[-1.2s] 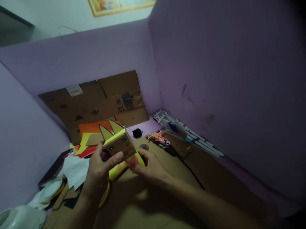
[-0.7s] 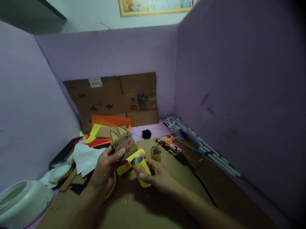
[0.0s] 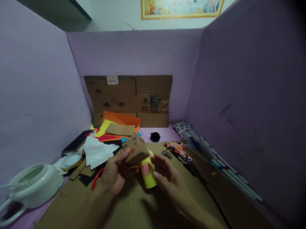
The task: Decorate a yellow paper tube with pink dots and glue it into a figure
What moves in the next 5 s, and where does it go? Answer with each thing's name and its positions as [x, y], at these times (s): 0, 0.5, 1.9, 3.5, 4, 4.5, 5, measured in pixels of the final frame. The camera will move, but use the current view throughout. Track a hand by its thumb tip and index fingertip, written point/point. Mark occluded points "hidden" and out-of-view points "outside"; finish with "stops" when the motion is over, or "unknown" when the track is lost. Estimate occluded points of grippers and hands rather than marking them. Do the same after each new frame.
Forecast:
cardboard animal head with pointed ears: [136, 150] [149, 146] [130, 147] [155, 143] stops
floral-patterned hot glue gun: [178, 149] hidden [176, 141] [197, 138] [187, 153] [184, 168] [180, 177]
left hand: [131, 151]/[135, 148] [142, 146]/[146, 143] [121, 149]/[123, 144] [154, 166]/[136, 154] [153, 179]/[149, 166] [156, 187]/[157, 175] [153, 181]/[155, 175]
right hand: [152, 171]/[153, 157] [182, 155]/[172, 141] [178, 146]/[177, 146] [191, 148]/[188, 149] [182, 165]/[182, 171] [181, 180]/[175, 176] [180, 192]/[172, 177]

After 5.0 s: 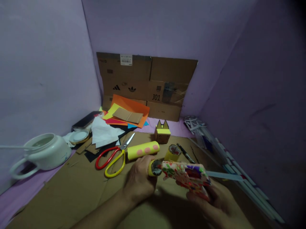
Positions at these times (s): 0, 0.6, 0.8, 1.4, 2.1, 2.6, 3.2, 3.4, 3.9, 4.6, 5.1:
yellow paper tube with pink heart: [154, 169] [154, 169] [154, 170] [154, 169] [155, 170] [156, 171] [156, 170] [150, 162] [154, 163] stops
floral-patterned hot glue gun: [187, 174] [184, 175] [184, 177] [184, 179] [185, 177] [184, 176] [188, 173] [197, 165] [199, 162] [188, 172] [189, 174]
left hand: [155, 172]/[158, 166] [155, 171]/[158, 167] [155, 171]/[158, 167] [155, 170]/[158, 166] [156, 171]/[159, 166] [152, 173]/[159, 168] [154, 173]/[159, 167] [160, 171]/[156, 163] [162, 169]/[156, 157] [159, 174]/[162, 161] [157, 174]/[161, 159]
right hand: [186, 190]/[177, 173] [184, 188]/[177, 172] [183, 190]/[176, 175] [183, 192]/[177, 186] [186, 190]/[176, 182] [186, 189]/[180, 186] [186, 187]/[181, 181] [192, 179]/[185, 174] [196, 178]/[194, 185] [187, 186]/[180, 172] [188, 186]/[184, 182]

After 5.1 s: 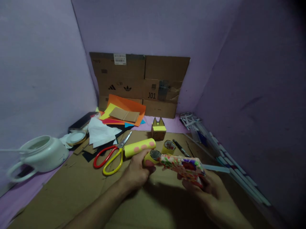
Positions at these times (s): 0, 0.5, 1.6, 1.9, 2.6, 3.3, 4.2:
yellow paper tube with pink heart: [152, 158] [151, 157] [149, 157] [149, 157] [149, 161] [151, 168] [152, 167]
floral-patterned hot glue gun: [183, 167] [184, 166] [185, 164] [185, 164] [192, 161] [181, 172] [183, 169]
left hand: [153, 169]/[157, 155] [152, 167]/[156, 155] [150, 164]/[153, 152] [150, 164]/[153, 152] [154, 175]/[154, 165] [148, 172]/[155, 167] [148, 170]/[155, 165]
right hand: [182, 178]/[178, 174] [183, 178]/[180, 175] [184, 174]/[183, 174] [185, 173]/[184, 176] [188, 174]/[184, 174] [183, 181]/[181, 183] [184, 180]/[184, 186]

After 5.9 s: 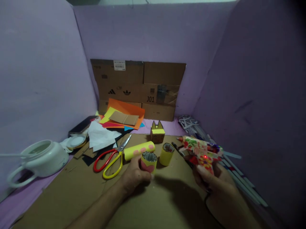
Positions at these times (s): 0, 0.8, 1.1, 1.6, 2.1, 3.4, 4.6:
yellow paper tube with pink heart: [148, 163] [150, 161] [151, 162] [152, 163] [152, 163] [152, 165] [138, 153]
floral-patterned hot glue gun: [201, 152] [180, 172] [179, 175] [179, 175] [179, 175] [184, 169] [193, 140]
left hand: [153, 178]/[151, 167] [149, 165]/[153, 156] [149, 165]/[153, 158] [148, 165]/[154, 159] [147, 165]/[153, 158] [149, 168]/[155, 161] [147, 158]/[143, 151]
right hand: [195, 164]/[200, 173] [183, 185]/[177, 175] [182, 185]/[176, 177] [180, 187]/[174, 182] [181, 186]/[175, 179] [184, 179]/[183, 179] [187, 145]/[190, 146]

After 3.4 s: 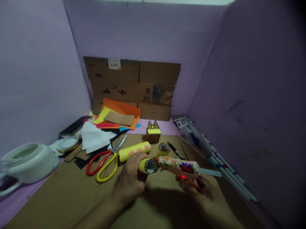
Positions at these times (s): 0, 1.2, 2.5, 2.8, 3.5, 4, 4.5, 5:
cardboard animal head with pointed ears: [153, 134] [153, 134] [153, 134] [156, 134] [167, 134] [162, 139] [158, 142] [157, 143]
yellow paper tube with pink heart: [148, 166] [133, 154] [126, 151] [126, 150] [154, 169] [148, 165] stops
floral-patterned hot glue gun: [180, 169] [189, 140] [171, 140] stops
left hand: [144, 169]/[151, 162] [142, 159]/[138, 152] [133, 153]/[129, 146] [132, 152]/[128, 145] [160, 177]/[157, 156] [154, 176]/[149, 152] [152, 175]/[149, 152] [155, 171]/[151, 152]
right hand: [180, 179]/[178, 179] [183, 144]/[185, 145] [158, 136]/[158, 120] unknown

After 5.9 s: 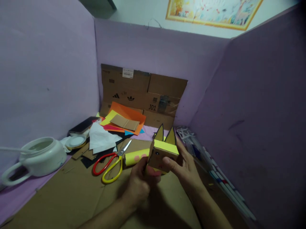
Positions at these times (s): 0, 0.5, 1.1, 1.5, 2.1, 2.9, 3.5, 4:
cardboard animal head with pointed ears: [164, 155] [155, 139] [157, 129] [144, 137] [142, 140] [147, 142] [153, 147] [161, 150]
yellow paper tube with pink heart: [153, 171] [152, 161] [159, 157] [149, 164] [148, 167] [153, 169] [158, 171] [158, 172]
left hand: [161, 170]/[157, 164] [162, 165]/[156, 151] [154, 150]/[141, 129] [151, 146]/[149, 133] [144, 142]/[143, 140] [148, 146]/[146, 134] [161, 157]/[159, 145] [163, 164]/[158, 138]
right hand: [163, 157]/[166, 132] [158, 173]/[160, 134] [151, 169]/[150, 152] [144, 176]/[144, 157] [140, 173]/[138, 166] unknown

